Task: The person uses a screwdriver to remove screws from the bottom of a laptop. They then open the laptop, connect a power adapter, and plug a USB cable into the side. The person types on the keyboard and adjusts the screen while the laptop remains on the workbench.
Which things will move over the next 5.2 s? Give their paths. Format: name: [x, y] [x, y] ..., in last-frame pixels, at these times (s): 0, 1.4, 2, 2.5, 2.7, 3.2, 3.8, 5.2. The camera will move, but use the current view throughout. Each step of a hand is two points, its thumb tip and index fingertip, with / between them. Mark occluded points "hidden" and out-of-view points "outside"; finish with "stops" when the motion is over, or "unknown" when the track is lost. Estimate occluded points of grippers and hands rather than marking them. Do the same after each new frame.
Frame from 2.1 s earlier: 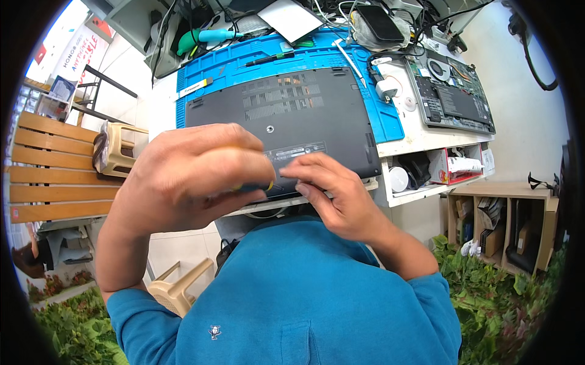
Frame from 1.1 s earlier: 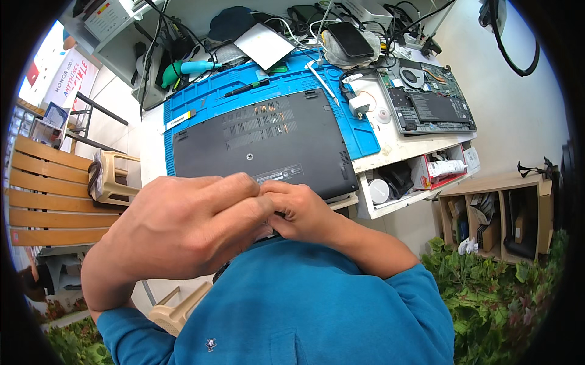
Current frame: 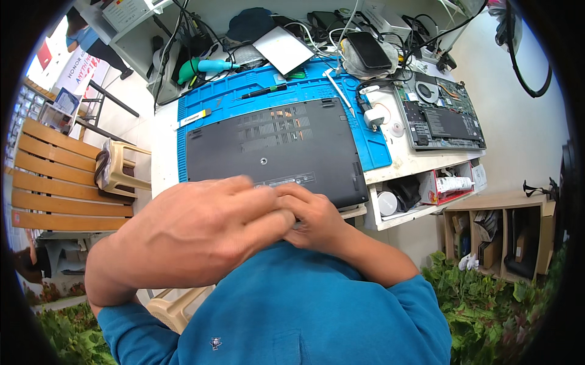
silver laptop with black underside: [276, 152] [276, 152] [276, 152] [276, 152] [276, 169] [273, 173] [249, 174] [213, 168]
left hand: [265, 244]/[277, 217] [252, 228]/[266, 203] [188, 94]/[188, 83] [186, 169]/[180, 153] [195, 219]/[189, 211] [187, 214]/[187, 209] [192, 220]/[180, 201] [188, 177]/[181, 168]
right hand: [268, 220]/[274, 211] [284, 210]/[270, 232] [320, 202]/[297, 221] [349, 212]/[350, 214] [358, 206]/[365, 196] [355, 207]/[369, 189] [339, 198]/[327, 188] [344, 194]/[339, 190]

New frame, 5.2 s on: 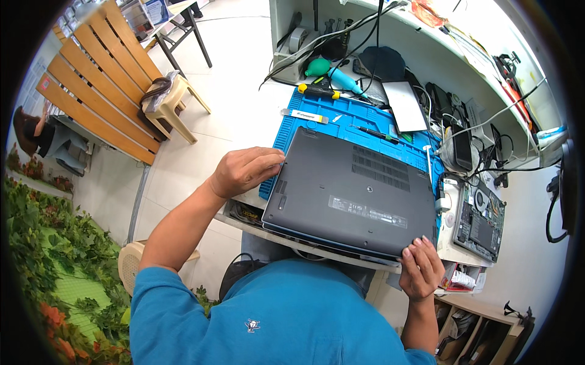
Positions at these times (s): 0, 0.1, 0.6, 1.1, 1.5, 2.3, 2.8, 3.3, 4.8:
silver laptop with black underside: [355, 193] [353, 195] [361, 198] [386, 201] [389, 199] [345, 147] [361, 162] [368, 167] [361, 158]
left hand: [279, 168]/[281, 158] [278, 170]/[279, 157] [333, 251]/[348, 216] [354, 225]/[388, 203] [361, 211]/[395, 192] [316, 136]/[316, 119] [271, 187]/[273, 167] [318, 240]/[321, 221] [428, 221]/[445, 211]
right hand: [403, 254]/[404, 250] [398, 258]/[399, 253] [398, 257]/[398, 254] [374, 277]/[388, 271] [366, 227]/[370, 202] [386, 172]/[414, 155] [420, 57]/[408, 40] [370, 59]/[367, 44] [472, 118]/[466, 106]

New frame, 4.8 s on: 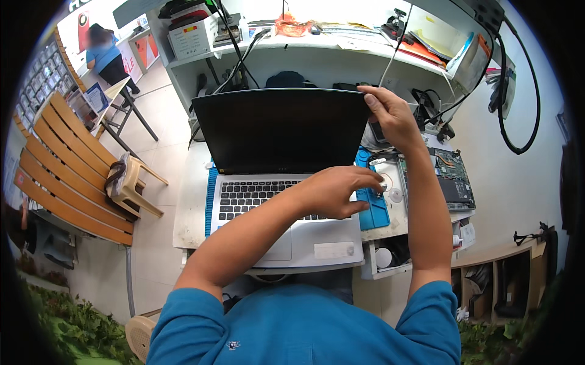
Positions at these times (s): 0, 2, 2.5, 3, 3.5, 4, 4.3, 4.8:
left hand: [364, 207]/[378, 191] [284, 267]/[289, 219] [285, 238]/[285, 204] [264, 244]/[253, 197] [246, 261]/[234, 220] [252, 247]/[241, 212] [256, 240]/[245, 206] [258, 232]/[249, 198]
right hand: [366, 96]/[359, 88] [296, 266]/[306, 215] [310, 240]/[327, 198] [306, 261]/[317, 214] [320, 259]/[328, 221] [314, 253]/[328, 219] [314, 248]/[330, 215] [312, 237]/[328, 203]

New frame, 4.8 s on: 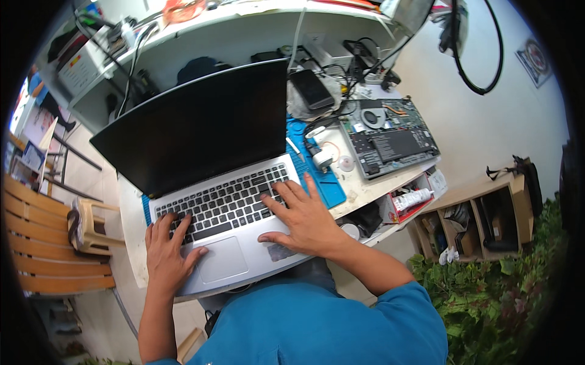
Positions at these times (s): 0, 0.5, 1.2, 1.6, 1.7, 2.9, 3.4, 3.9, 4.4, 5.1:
silver laptop with black underside: [218, 181] [218, 181] [222, 178] [230, 160] stops
black power plug: [390, 80] [390, 80] [390, 80] [390, 80] [389, 79] [375, 72] [374, 70] [378, 72] [377, 70] [388, 74]
left hand: [206, 250]/[185, 217] [160, 237]/[152, 228] [153, 240]/[152, 242] [152, 249]/[151, 248] [199, 249]/[194, 237] [368, 92]/[366, 77] [368, 76]/[363, 62] [373, 77]/[367, 68] [371, 77]/[366, 68] [384, 75]/[374, 76]
right hand: [261, 239]/[267, 196] [299, 211]/[306, 188] [302, 211]/[308, 209] [372, 108]/[368, 112] [385, 82]/[383, 84] [365, 75]/[374, 73] [359, 78]/[366, 80] [366, 78]/[370, 80] [370, 77]/[372, 77] [374, 81]/[371, 80]

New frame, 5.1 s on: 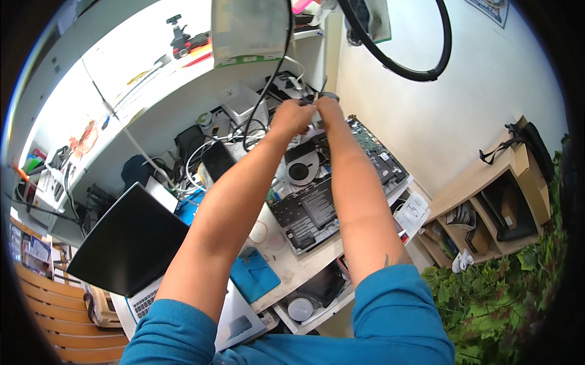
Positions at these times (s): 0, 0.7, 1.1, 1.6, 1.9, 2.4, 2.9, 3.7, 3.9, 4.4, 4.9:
white power adapter: [243, 250] [243, 250] [243, 250] [243, 251] [237, 214] [207, 126] [286, 150] hidden hidden hidden hidden
black power plug: [309, 102] [328, 107] [324, 102] stops
left hand: [309, 104]/[302, 108] [257, 166]/[260, 162] [229, 180]/[229, 169] [232, 254]/[251, 238] [248, 224]/[250, 187] [231, 133]/[226, 95] [256, 245]/[240, 175] [184, 350]/[178, 312] stops
right hand: [310, 110]/[307, 110] [329, 122]/[337, 122] [336, 138]/[346, 132] [311, 155]/[323, 143] [285, 178]/[279, 168] [275, 164]/[278, 133] [290, 158]/[300, 132] [301, 99]/[306, 94] [297, 99]/[302, 91] [302, 101]/[307, 91] [302, 95]/[312, 91]

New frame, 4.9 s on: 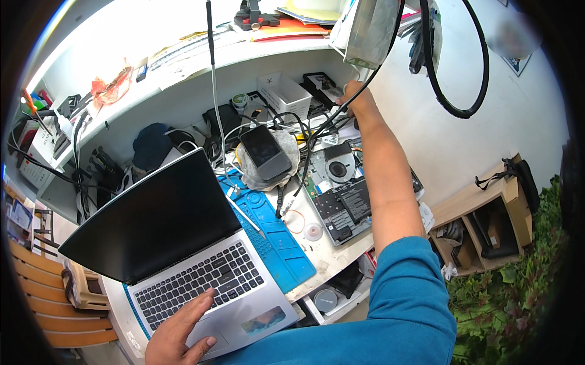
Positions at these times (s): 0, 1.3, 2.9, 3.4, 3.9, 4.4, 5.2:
silver laptop with black underside: [183, 257] [183, 257] [187, 270] [186, 269] [186, 268] stops
black smartphone: [265, 152] [265, 152] [265, 152] [265, 152] [257, 144] [248, 135] hidden
left hand: [213, 343]/[209, 297] [205, 350]/[193, 306] [72, 270]/[78, 268] [78, 279]/[79, 272] [78, 277]/[78, 270] [78, 274]/[78, 264] [79, 272]/[78, 261]
right hand: [338, 99]/[347, 98] [335, 102]/[348, 96] [232, 153]/[231, 145] [228, 176]/[227, 170] [227, 162]/[242, 137] [251, 159]/[265, 127] [297, 171]/[299, 148]

